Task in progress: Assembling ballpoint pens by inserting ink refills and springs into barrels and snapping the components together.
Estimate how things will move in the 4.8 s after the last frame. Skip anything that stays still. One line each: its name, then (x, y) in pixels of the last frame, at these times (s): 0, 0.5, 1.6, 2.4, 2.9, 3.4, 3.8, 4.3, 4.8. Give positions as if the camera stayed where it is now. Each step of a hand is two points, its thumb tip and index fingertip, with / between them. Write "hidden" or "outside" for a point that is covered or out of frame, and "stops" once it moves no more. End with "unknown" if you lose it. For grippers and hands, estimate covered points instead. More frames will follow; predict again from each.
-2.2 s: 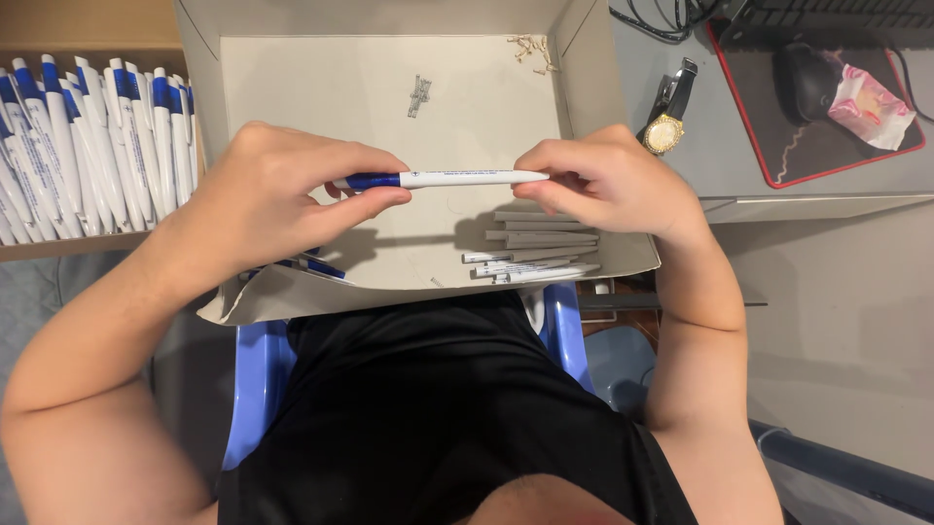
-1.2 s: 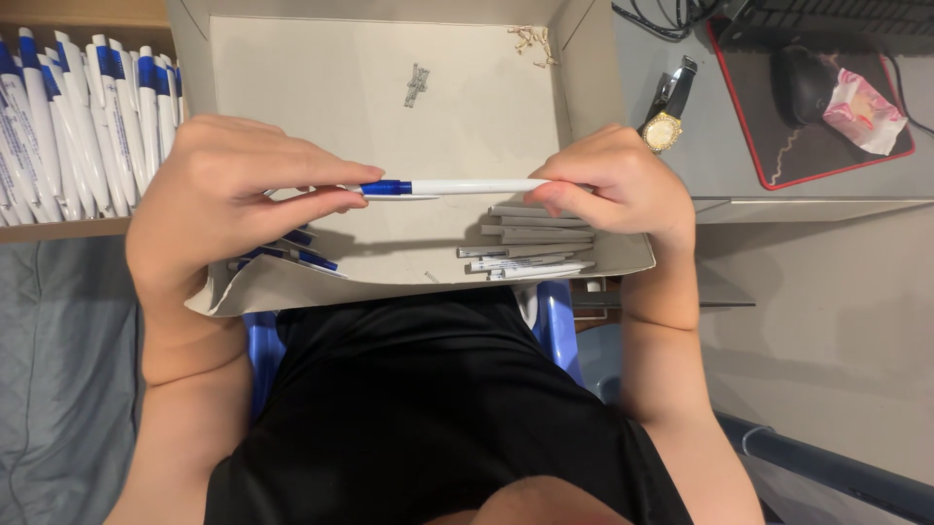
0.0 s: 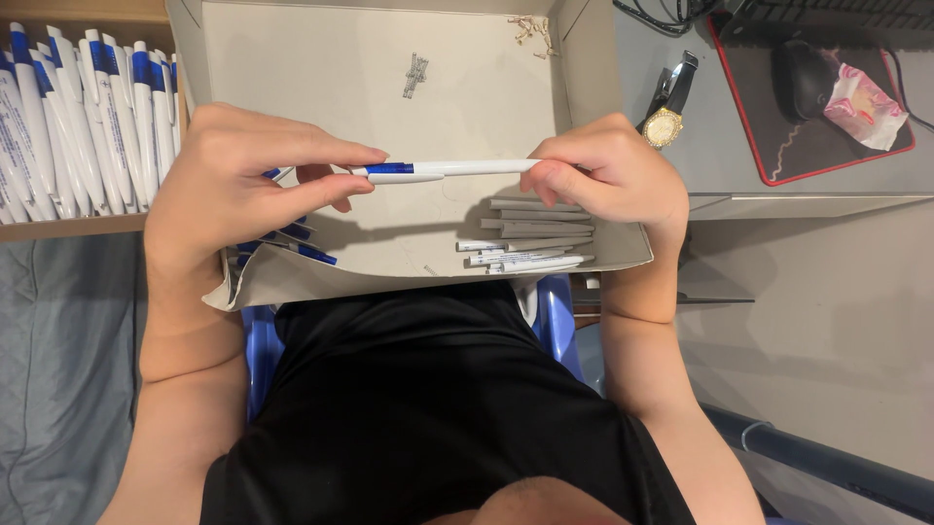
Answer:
white ballpoint pen with blue top: (450, 169) (451, 173) (446, 168) (452, 170) (459, 220) (469, 220) (473, 202) (460, 219) (464, 216)
left hand: (371, 181)/(376, 161) (374, 185)/(382, 161) (367, 181)/(378, 155) (367, 185)/(378, 158) (363, 245)/(379, 216) (364, 241)/(396, 211) (374, 229)/(391, 201) (376, 233)/(396, 215) (363, 234)/(395, 195)
right hand: (537, 161)/(550, 200) (544, 161)/(583, 199) (535, 163)/(550, 209) (536, 180)/(548, 199) (553, 216)/(607, 221) (560, 214)/(559, 224) (549, 190)/(551, 172) (554, 205)/(557, 214) (554, 208)/(555, 210)

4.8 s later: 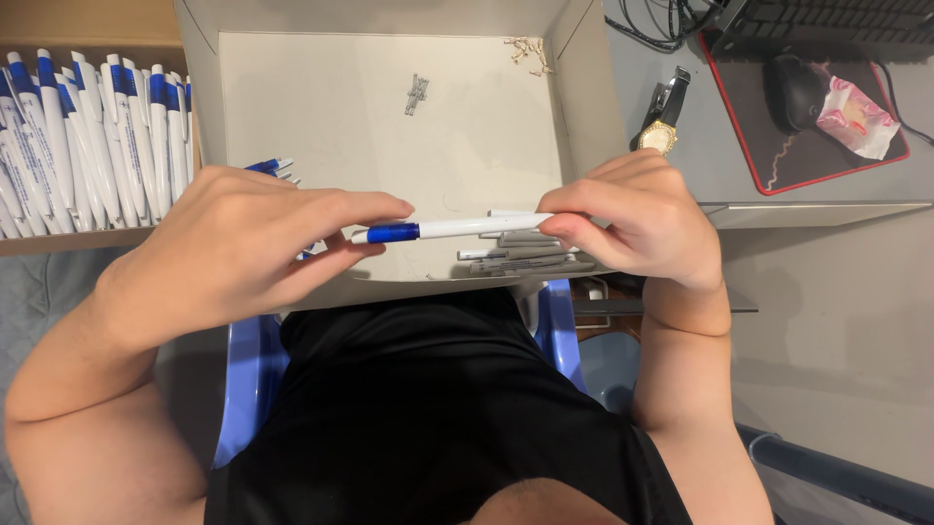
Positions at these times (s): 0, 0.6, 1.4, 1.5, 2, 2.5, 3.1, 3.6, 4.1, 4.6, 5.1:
white ballpoint pen with blue top: (461, 227) (467, 224) (464, 235) (464, 235) (464, 231) (465, 234) (463, 242) (468, 243) (470, 238) (468, 234) (413, 221)
left hand: (365, 245)/(395, 207) (378, 235)/(402, 230) (384, 258)/(393, 233) (384, 259)/(393, 233) (390, 250)/(392, 225) (392, 260)/(395, 225) (382, 265)/(422, 242) (385, 268)/(416, 236) (390, 263)/(407, 221) (395, 264)/(406, 222) (350, 230)/(358, 213)
right hand: (548, 219)/(550, 220) (533, 222)/(546, 206) (531, 239)/(542, 218) (529, 239)/(543, 218) (538, 230)/(541, 218) (538, 227)/(541, 217) (538, 229)/(549, 216) (531, 235)/(556, 225) (527, 238)/(545, 218) (526, 236)/(534, 218) (530, 216)/(511, 213)

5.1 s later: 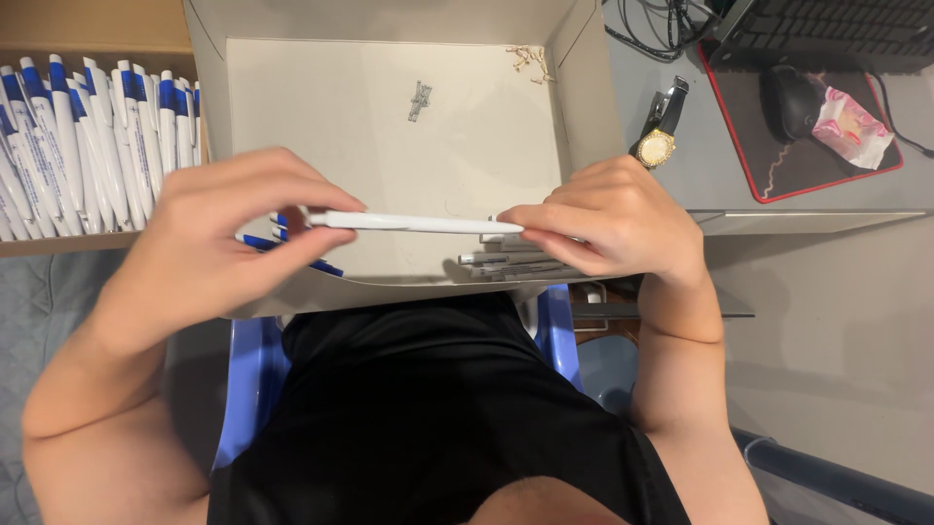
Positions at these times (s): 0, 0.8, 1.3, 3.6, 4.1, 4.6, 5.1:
white ballpoint pen with blue top: (414, 223) outside hidden hidden outside stops
left hand: (354, 232)/(361, 215) (7, 51)/outside (114, 80)/(92, 61) unknown
right hand: (530, 219)/(510, 216) (488, 219)/(477, 215) (502, 187)/(494, 189) (564, 281)/(560, 288) (528, 225)/(530, 222) (511, 177)/(509, 174) (508, 178)/(507, 177)

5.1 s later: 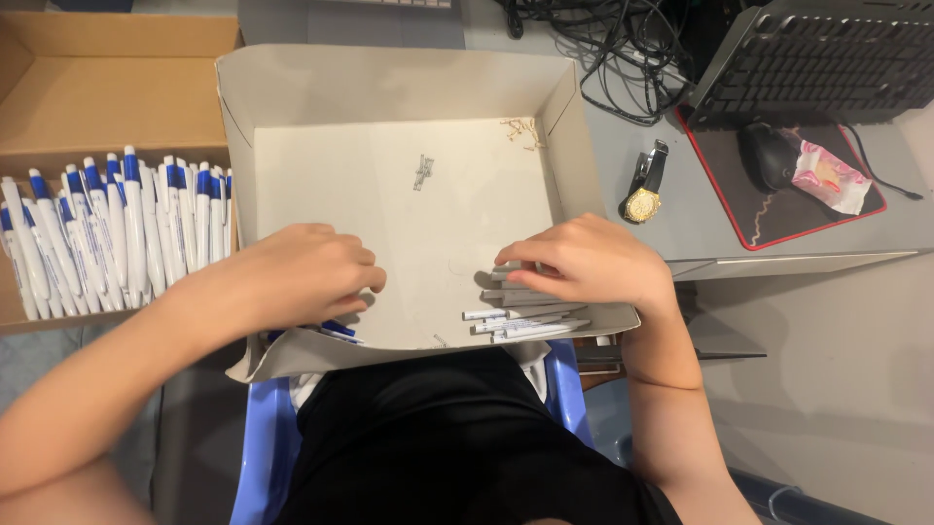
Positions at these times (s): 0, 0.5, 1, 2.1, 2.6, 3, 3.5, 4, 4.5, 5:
left hand: (357, 303)/(357, 293) (345, 336)/(344, 322) (348, 337)/(344, 324) (345, 328)/(340, 335) (374, 339)/(372, 336) (375, 333)/(375, 338) (374, 328)/(370, 336) (423, 311)/(418, 310) (476, 260)/(480, 256) (470, 257)/(474, 256)

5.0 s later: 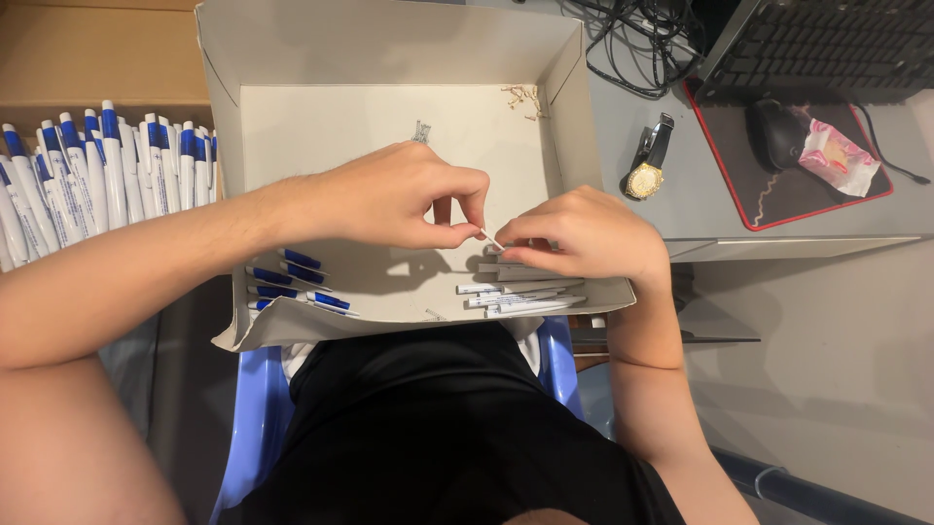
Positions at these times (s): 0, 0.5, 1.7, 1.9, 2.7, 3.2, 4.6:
left hand: (464, 230)/(468, 229) (443, 182)/(452, 156) (403, 150)/(412, 142) (401, 148)/(410, 141) (372, 125)/(391, 126) (359, 119)/(381, 123) (414, 137)/(406, 144)
right hand: (510, 250)/(509, 251) (508, 250)/(517, 254) (512, 252)/(518, 260) (513, 252)/(516, 260) (506, 252)/(522, 255) stops

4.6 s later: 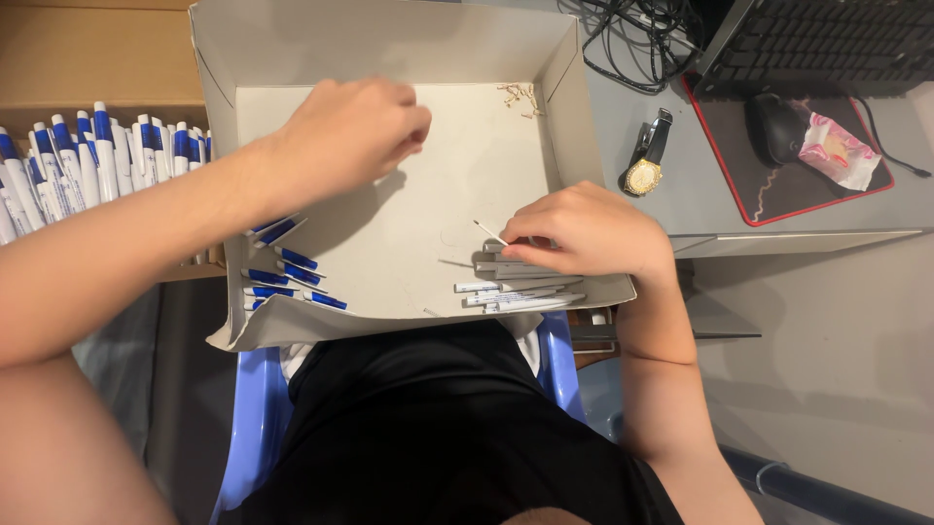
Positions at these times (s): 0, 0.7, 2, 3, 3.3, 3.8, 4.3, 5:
thin white ink refill: (502, 241) (501, 244) (487, 258) (469, 291) (421, 292) (333, 287) (280, 252) (293, 217)
small metal spring: hidden hidden (458, 255) hidden hidden hidden (320, 229) (324, 203)
left hand: (410, 135)/(402, 142) (443, 220)/(430, 226) (404, 229)/(421, 250) (472, 307)/(489, 294) (433, 307)/(433, 296) (338, 290)/(358, 277) (295, 240)/(327, 219) (284, 222)/(321, 192)
right hand: (507, 247)/(527, 252) (513, 249)/(516, 253) (504, 265)/(514, 258) (490, 293)/(494, 286) (486, 269)/(481, 250) (507, 250)/(512, 230) (513, 251)/(522, 239) (515, 241)/(521, 234)

